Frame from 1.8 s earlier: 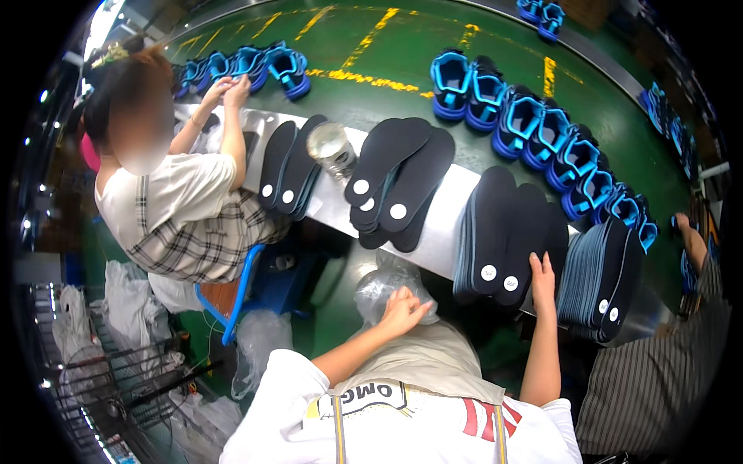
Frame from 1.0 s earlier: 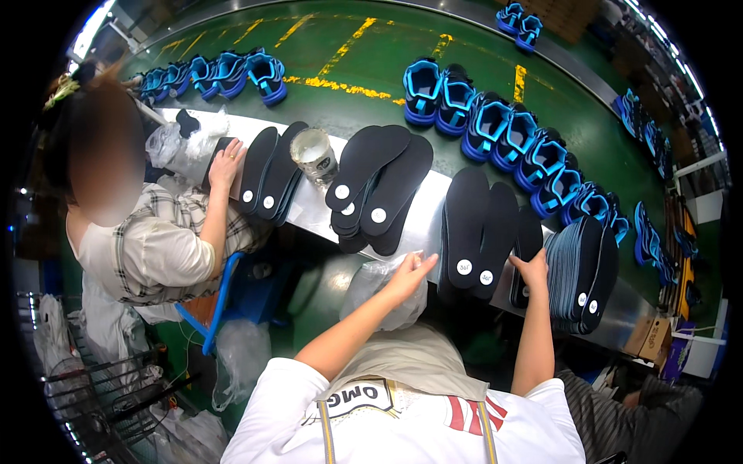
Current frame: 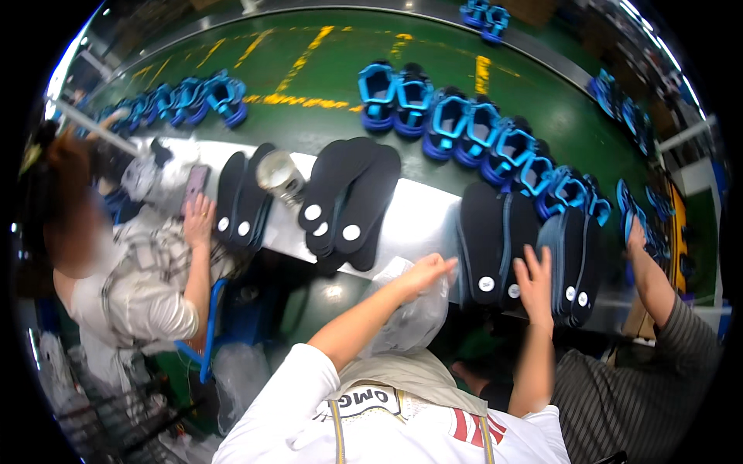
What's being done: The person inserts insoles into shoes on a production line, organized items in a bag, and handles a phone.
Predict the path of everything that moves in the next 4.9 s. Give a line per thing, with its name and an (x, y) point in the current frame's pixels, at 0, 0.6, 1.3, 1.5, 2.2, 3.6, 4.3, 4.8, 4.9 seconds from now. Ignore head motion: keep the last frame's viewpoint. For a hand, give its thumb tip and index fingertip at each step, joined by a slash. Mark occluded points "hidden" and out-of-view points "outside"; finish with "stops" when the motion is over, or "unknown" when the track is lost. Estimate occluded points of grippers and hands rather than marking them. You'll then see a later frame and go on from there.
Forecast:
small clear plastic bag: (409, 311) (273, 412) (260, 421) (257, 389) hidden hidden hidden hidden hidden
large clear plastic bag: (238, 380) (238, 380) (239, 372) (249, 386) (252, 385) hidden hidden hidden hidden
stack of black insoles: (519, 241) hidden hidden hidden hidden (542, 216) stops
black and blue sneaker: (377, 96) (377, 96) (377, 96) (377, 96) (377, 96) (377, 96) (459, 100) (450, 116) (446, 121)
black and blue sneaker: (446, 124) hidden hidden hidden hidden (426, 113) (519, 144) stops
black and blue sneaker: (478, 131) hidden hidden hidden hidden (462, 118) (539, 141) stops
black insole with blue underside: hidden hidden hidden hidden hidden hidden (486, 251) (498, 242) (522, 220)
left hand: (456, 264)/(445, 273) (263, 430)/(258, 423) (235, 413)/(239, 412) (256, 441)/(260, 436) (213, 453)/(200, 453) (396, 160)/(401, 138) (488, 150)/(484, 134) (455, 92)/(441, 83) (447, 91)/(438, 92)
right hand: (521, 265)/(535, 247) (295, 415)/(287, 406) (253, 405)/(253, 405) (251, 374)/(248, 372) (251, 416)/(246, 415) (411, 157)/(428, 134) (536, 191)/(541, 163) (485, 281)/(504, 275) (517, 257)/(532, 242)

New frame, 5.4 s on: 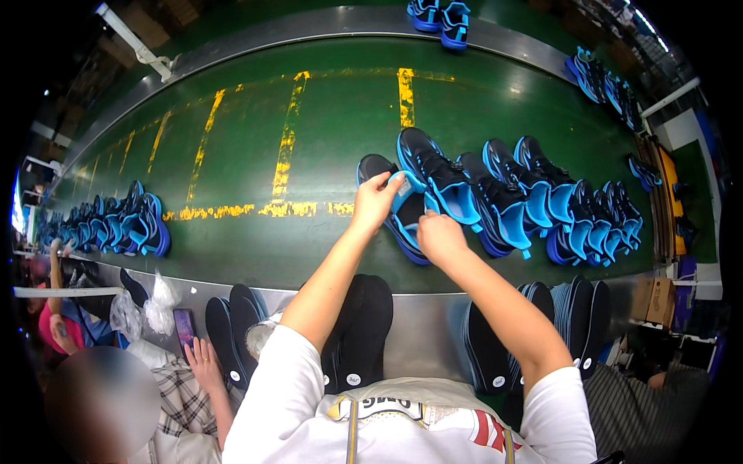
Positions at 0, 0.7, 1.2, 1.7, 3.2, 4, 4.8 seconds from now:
black and blue sneaker: (395, 211) (399, 211) (403, 211) (399, 210) (351, 192) stops
black and blue sneaker: (438, 177) (438, 177) (438, 177) (438, 177) (437, 207) stops
black insole with blue underside: (409, 212) (412, 217) (414, 218) (357, 201) stops
black insole with blue underside: hidden hidden hidden hidden (459, 220) (440, 213) (449, 225)
left hand: (401, 175)/(388, 173) (406, 180)/(402, 190) (399, 180)/(386, 164) (401, 207)/(397, 190) (439, 174)/(436, 173) (438, 180)/(429, 177) (438, 199)/(436, 178)
right hand: (423, 231)/(425, 231) (415, 230)/(421, 230) (425, 236)/(425, 232) (439, 269)/(441, 253) (463, 234)/(466, 233) (446, 227)/(445, 225) (457, 260)/(470, 257)

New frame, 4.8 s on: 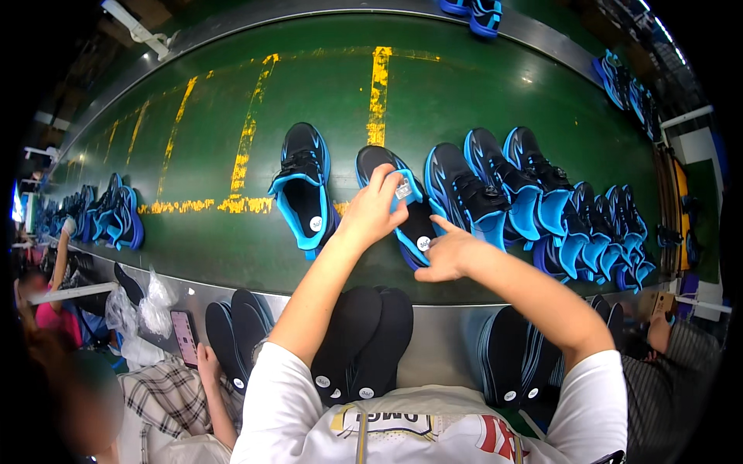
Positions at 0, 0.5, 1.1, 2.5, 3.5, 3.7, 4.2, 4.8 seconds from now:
black and blue sneaker: (399, 209) (401, 223) (369, 201) stops
black and blue sneaker: (464, 200) (464, 200) (464, 200) (469, 209) (462, 219) stops
black insole with blue underside: (417, 230) (420, 245) (378, 217) stops
black insole with blue underside: hidden (511, 335) (517, 341) (493, 227) hidden hidden hidden hidden
black insole with blue underside: hidden hidden hidden (255, 358) (255, 358) (255, 358) (266, 341) (245, 350)
black insole with blue underside: hidden hidden hidden hidden (278, 401) (278, 401) (296, 343) (303, 331)
left hand: (402, 202)/(400, 178) (395, 242)/(398, 235) (316, 139)/(313, 144) (478, 189)/(462, 168) (335, 347)/(324, 340) (367, 374)/(343, 355) (329, 377)/(303, 376) (328, 380)/(293, 371)
right hand: (422, 271)/(441, 265) (434, 310)/(439, 295) (505, 348)/(517, 332) (500, 253)/(501, 248) (293, 410)/(281, 394) (256, 376)/(264, 359) (256, 374)/(278, 348) (250, 386)/(264, 352)

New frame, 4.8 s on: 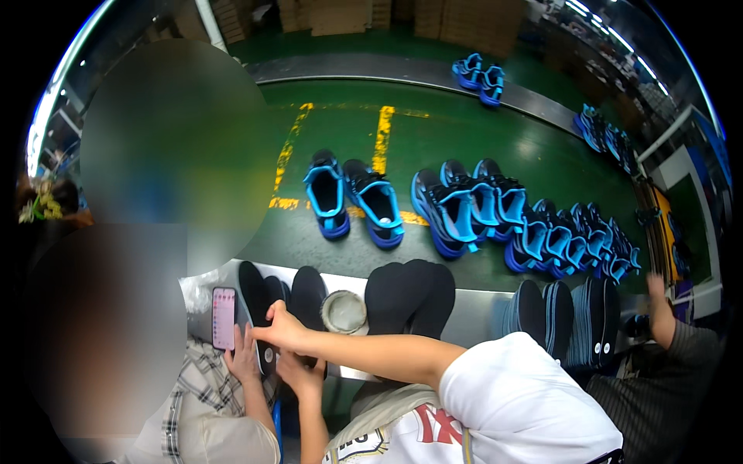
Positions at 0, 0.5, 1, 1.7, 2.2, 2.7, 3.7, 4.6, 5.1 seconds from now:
black and blue sneaker: (443, 213) (443, 213) (435, 215) (432, 220) (431, 225) (432, 224) (404, 200) (405, 193) (405, 193)
black and blue sneaker: (470, 200) (470, 200) (470, 200) (470, 200) (470, 200) (470, 200) (470, 200) (460, 198) (460, 222)
black insole with blue underside: (255, 304) (484, 215) (441, 214) (437, 220) (438, 228) (441, 227) (405, 199) (405, 205) (405, 205)
black insole with blue underside: (306, 304) (425, 163) (432, 157) (427, 159) (426, 161) (430, 165) (403, 146) (564, 266) (475, 221)
left hand: (322, 361)/(290, 345) (419, 209)/(394, 189) (430, 182)/(421, 189) (428, 189)/(421, 194) (428, 190)/(422, 195) (429, 200)/(423, 200) (393, 166)/(379, 151) (473, 198)/(469, 165) (456, 193)/(450, 199)
right hand: (252, 333)/(271, 313) (503, 240)/(505, 239) (443, 223)/(444, 222) (441, 231)/(437, 232) (446, 246)/(443, 245) (463, 251)/(467, 245) (459, 251)/(464, 226) (567, 275)/(562, 279) (473, 231)/(475, 233)

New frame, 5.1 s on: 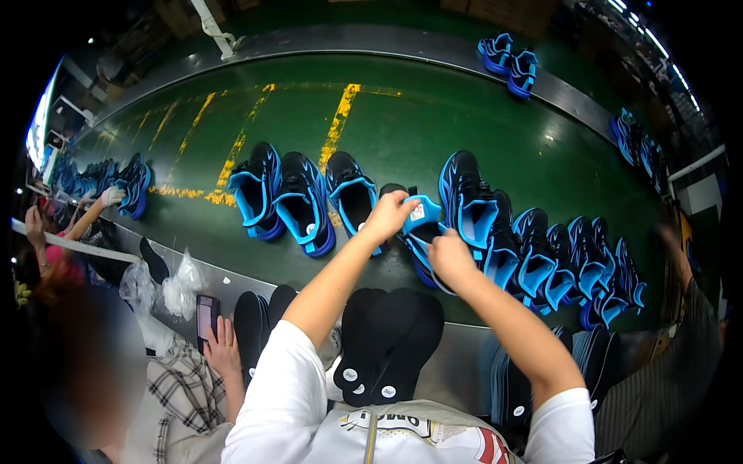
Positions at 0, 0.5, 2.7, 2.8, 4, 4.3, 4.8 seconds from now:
black and blue sneaker: (468, 201) (468, 201) (499, 209) (512, 213) hidden hidden hidden
black and blue sneaker: (499, 246) (499, 246) (546, 241) (554, 242) hidden hidden hidden
left hand: (416, 201)/(411, 206) (415, 205)/(409, 203) (525, 258)/(517, 250) (535, 260)/(528, 250) outside outside outside
right hand: (431, 250)/(435, 251) (442, 267)/(445, 264) (542, 278)/(546, 271) (551, 276)/(555, 269) unknown

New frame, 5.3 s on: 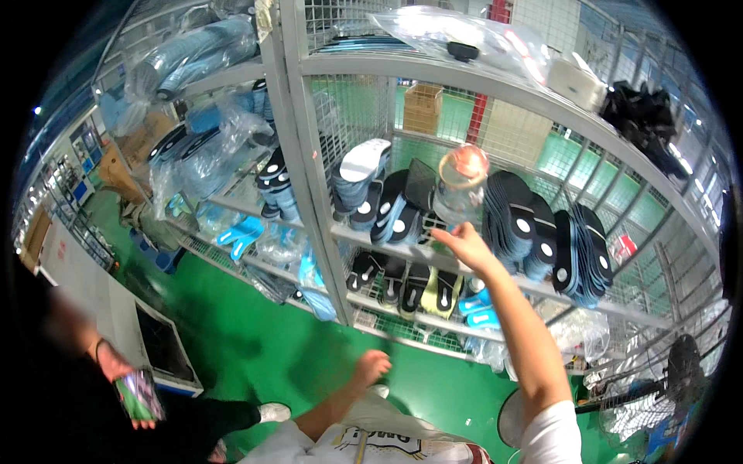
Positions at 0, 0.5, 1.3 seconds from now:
left hand: (380, 361)/(383, 358) (403, 313)/(411, 320) outside
right hand: (431, 233)/(450, 235) (416, 210)/(437, 218) outside

